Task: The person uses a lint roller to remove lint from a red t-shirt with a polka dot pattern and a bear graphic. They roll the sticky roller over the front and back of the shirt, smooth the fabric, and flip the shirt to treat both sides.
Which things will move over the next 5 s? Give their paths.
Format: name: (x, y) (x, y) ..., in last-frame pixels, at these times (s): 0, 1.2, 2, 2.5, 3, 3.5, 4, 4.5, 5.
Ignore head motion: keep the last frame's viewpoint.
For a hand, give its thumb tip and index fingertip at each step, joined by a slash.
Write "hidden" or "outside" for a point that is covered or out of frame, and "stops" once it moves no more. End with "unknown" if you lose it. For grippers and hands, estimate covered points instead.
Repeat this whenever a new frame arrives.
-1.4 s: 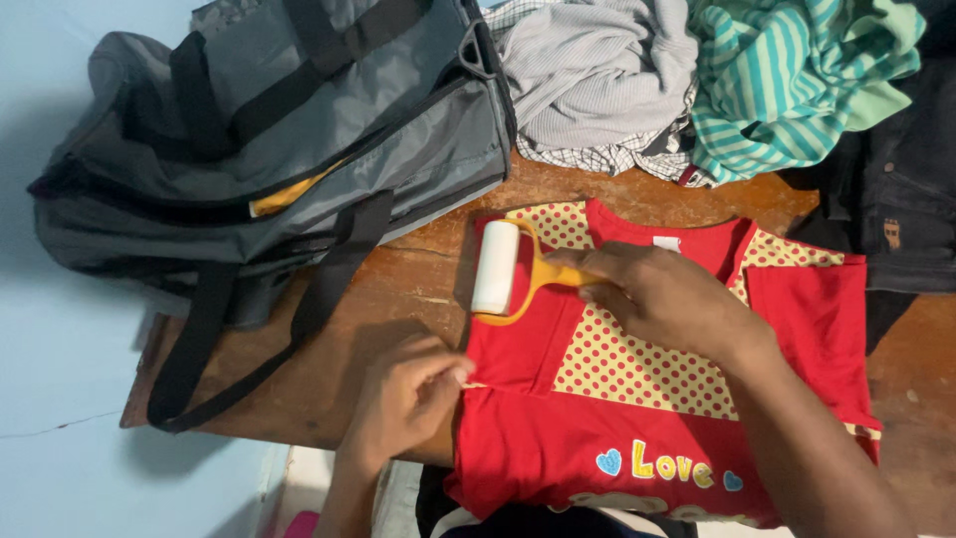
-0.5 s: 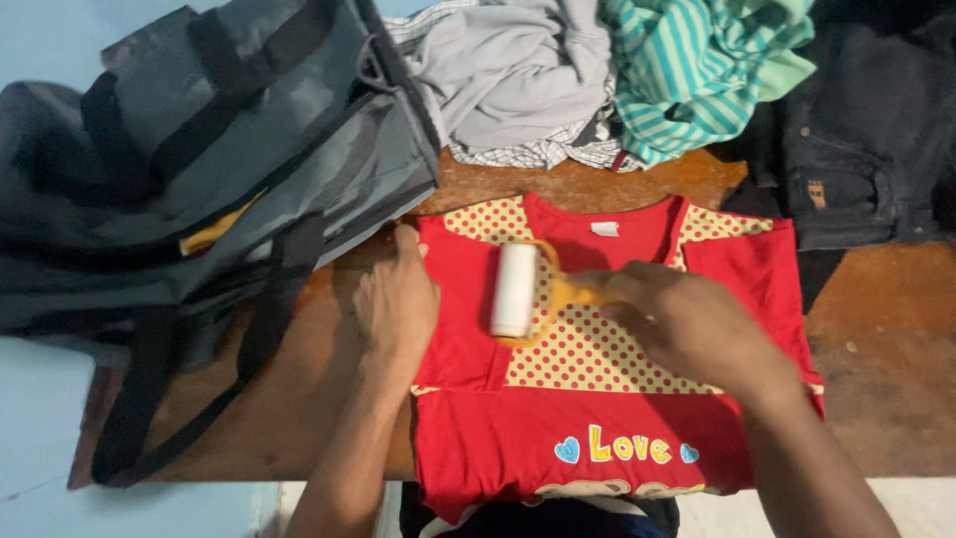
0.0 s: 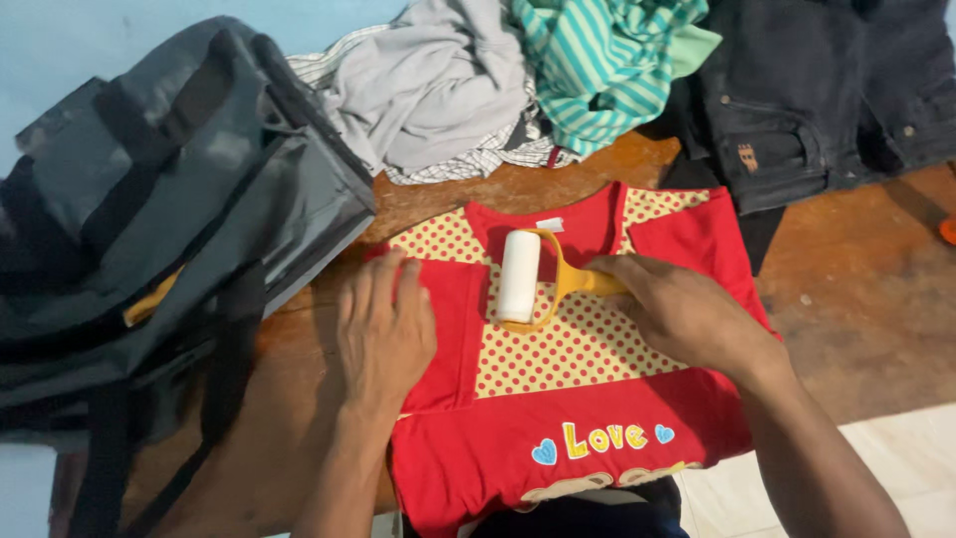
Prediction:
lint roller with yellow handle: (551, 279) (643, 176) (520, 403) (512, 403) (478, 415) (473, 413) (558, 393) (631, 378) (692, 357)
left hand: (424, 293)/(412, 263) (471, 246)/(454, 193) (400, 442)/(371, 460) (394, 431)/(382, 408) (389, 453)/(363, 425) (311, 389)/(308, 385) (378, 369)/(369, 353) (454, 371)/(451, 309) (527, 377)/(557, 302)
right hand: (620, 309)/(601, 261) (690, 215)/(690, 193) (592, 406)/(548, 369) (571, 404)/(535, 370) (545, 434)/(496, 387) (538, 437)/(491, 387) (626, 410)/(572, 364) (716, 392)/(659, 341) (776, 364)/(734, 329)

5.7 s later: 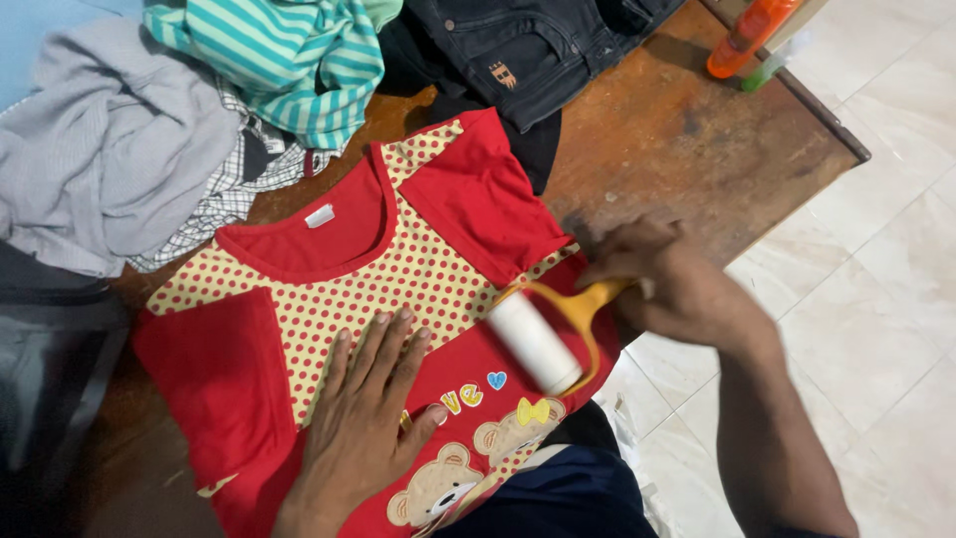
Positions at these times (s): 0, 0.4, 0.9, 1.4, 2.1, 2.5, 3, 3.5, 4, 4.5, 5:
lint roller with yellow handle: (565, 318) (506, 365) stops
left hand: (444, 407)/(419, 327) (424, 317)/(429, 299) (589, 243)/(593, 235) (596, 225)/(597, 219) (584, 218)/(587, 212) (585, 219)/(585, 213) (586, 219)/(586, 213) (586, 219)/(584, 215) (591, 232)/(586, 213) (595, 237)/(589, 217) (583, 222)/(586, 207)
right hand: (625, 303)/(586, 285) (601, 333)/(564, 296) (615, 308)/(626, 297) (619, 304)/(600, 278) (628, 318)/(624, 316) (628, 335)/(607, 328) (600, 320)/(600, 306) (605, 319)/(599, 307) (651, 311)/(643, 307) (657, 298)/(671, 296) (656, 289)/(658, 280)

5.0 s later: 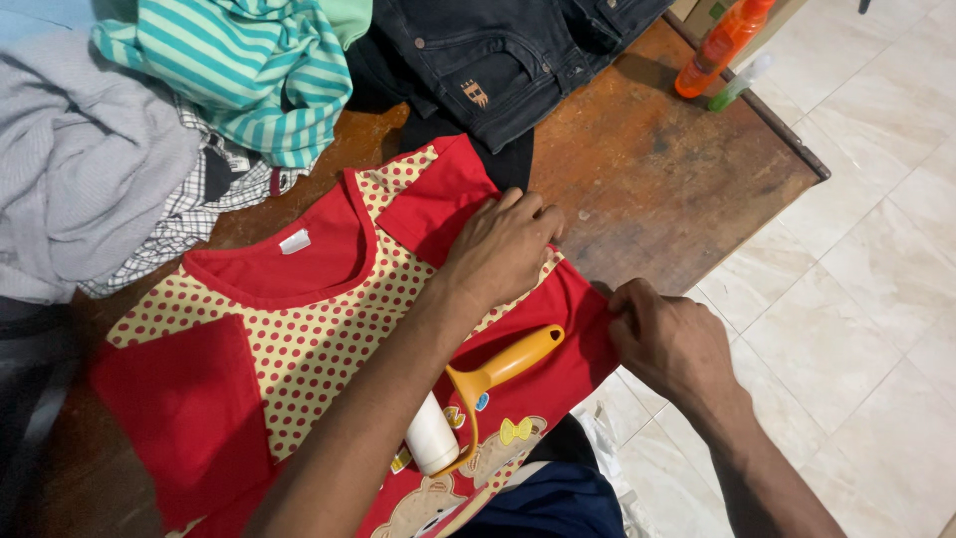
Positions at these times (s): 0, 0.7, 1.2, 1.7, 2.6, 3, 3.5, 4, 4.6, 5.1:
lint roller with yellow handle: (462, 395) (505, 364) (557, 334) (583, 308) (593, 132) stops
red t-shirt with polka dots and bears: (385, 386) (378, 416) (378, 416) (378, 416) (378, 416) (385, 411) (371, 391) (347, 406) (400, 411) (419, 419)
left hand: (548, 251)/(550, 235) (331, 374)/(293, 309) (304, 392)/(243, 322) (389, 408)/(377, 337) (122, 403)/(109, 327) (135, 375)/(116, 324) (113, 313)/(90, 285) (68, 358)/(35, 331) (229, 529)/(200, 527) outside
right hand: (622, 318)/(625, 308) (565, 366)/(516, 349) (602, 339)/(571, 322) (626, 311)/(585, 284) (434, 202)/(397, 147) (443, 209)/(433, 158) (442, 122)/(449, 121) (460, 141)/(462, 133) (566, 272)/(568, 257) (613, 316)/(584, 298)

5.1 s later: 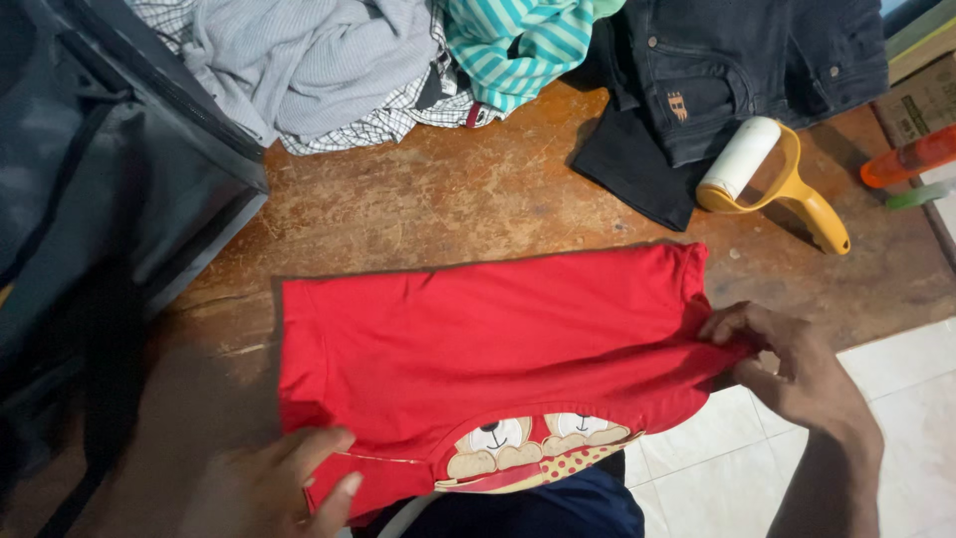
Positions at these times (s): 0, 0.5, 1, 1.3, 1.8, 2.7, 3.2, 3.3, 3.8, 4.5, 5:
red t-shirt with polka dots and bears: (497, 374) (502, 375) (483, 316) (489, 303) (494, 289) (522, 273) (522, 270) (523, 271) (525, 266) (531, 279) (517, 282)
left hand: (347, 472)/(344, 432) (330, 287)/(317, 264) (281, 166)/(249, 187) (336, 214)/(324, 176) (511, 224)/(517, 182) (666, 137)/(648, 125) (641, 105)/(624, 104) (644, 106)/(627, 103) (651, 109)/(632, 103) (650, 112)/(630, 110) (646, 128)/(634, 112)
right hand: (743, 367)/(721, 337) (663, 260)/(664, 235) (680, 145)/(688, 141) (680, 128)/(680, 113) (680, 259)/(716, 228) (651, 290)/(677, 275) (684, 352)/(669, 341) (703, 337)/(691, 325) (687, 386)/(704, 375) (758, 331)/(778, 314) (752, 307)/(762, 308)

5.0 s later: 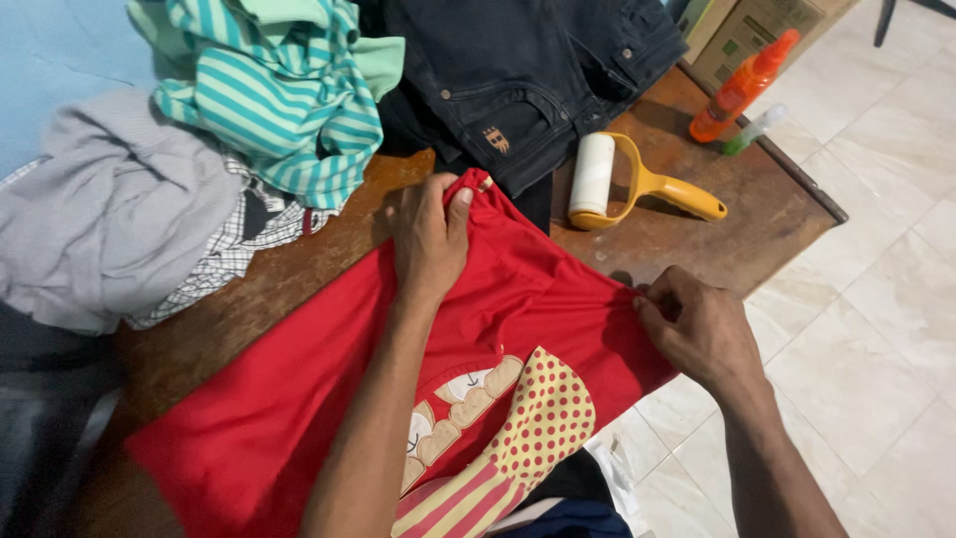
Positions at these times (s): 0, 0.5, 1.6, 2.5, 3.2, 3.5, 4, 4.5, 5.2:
red t-shirt with polka dots and bears: (427, 381) (431, 380) (437, 394) (437, 367) (427, 362) (421, 372) stops
left hand: (469, 192)/(454, 180) (465, 190)/(449, 182) (104, 457)/(67, 466) (177, 503)/(123, 478) outside outside outside outside outside
right hand: (645, 304)/(656, 299) (594, 279)/(608, 277) (472, 188)/(468, 178) (457, 170)/(444, 139) (306, 492)/(291, 468) outside outside outside outside

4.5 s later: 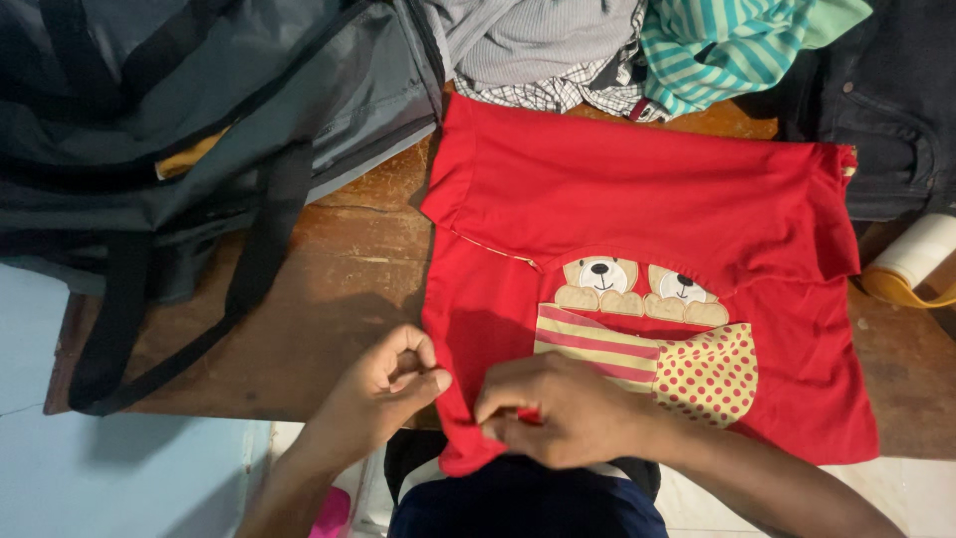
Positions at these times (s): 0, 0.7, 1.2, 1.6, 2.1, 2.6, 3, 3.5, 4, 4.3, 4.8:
left hand: (447, 378)/(437, 368) (435, 394)/(420, 385) (411, 424)/(372, 437) (425, 280)/(395, 302) (475, 216)/(468, 192) (548, 137)/(517, 78) (554, 138)/(529, 89) (614, 334)/(612, 302) (633, 348)/(632, 318) (616, 332)/(629, 313) (557, 115)/(570, 94)
right hand: (497, 433)/(489, 426) (514, 379)/(528, 363) (513, 475)/(520, 461) (557, 451)/(533, 415) (750, 259)/(751, 221) (756, 179)/(812, 120) (756, 179)/(830, 122) (728, 361)/(722, 329) (721, 373)/(743, 358) (735, 348)/(737, 313) (872, 192)/(864, 158)

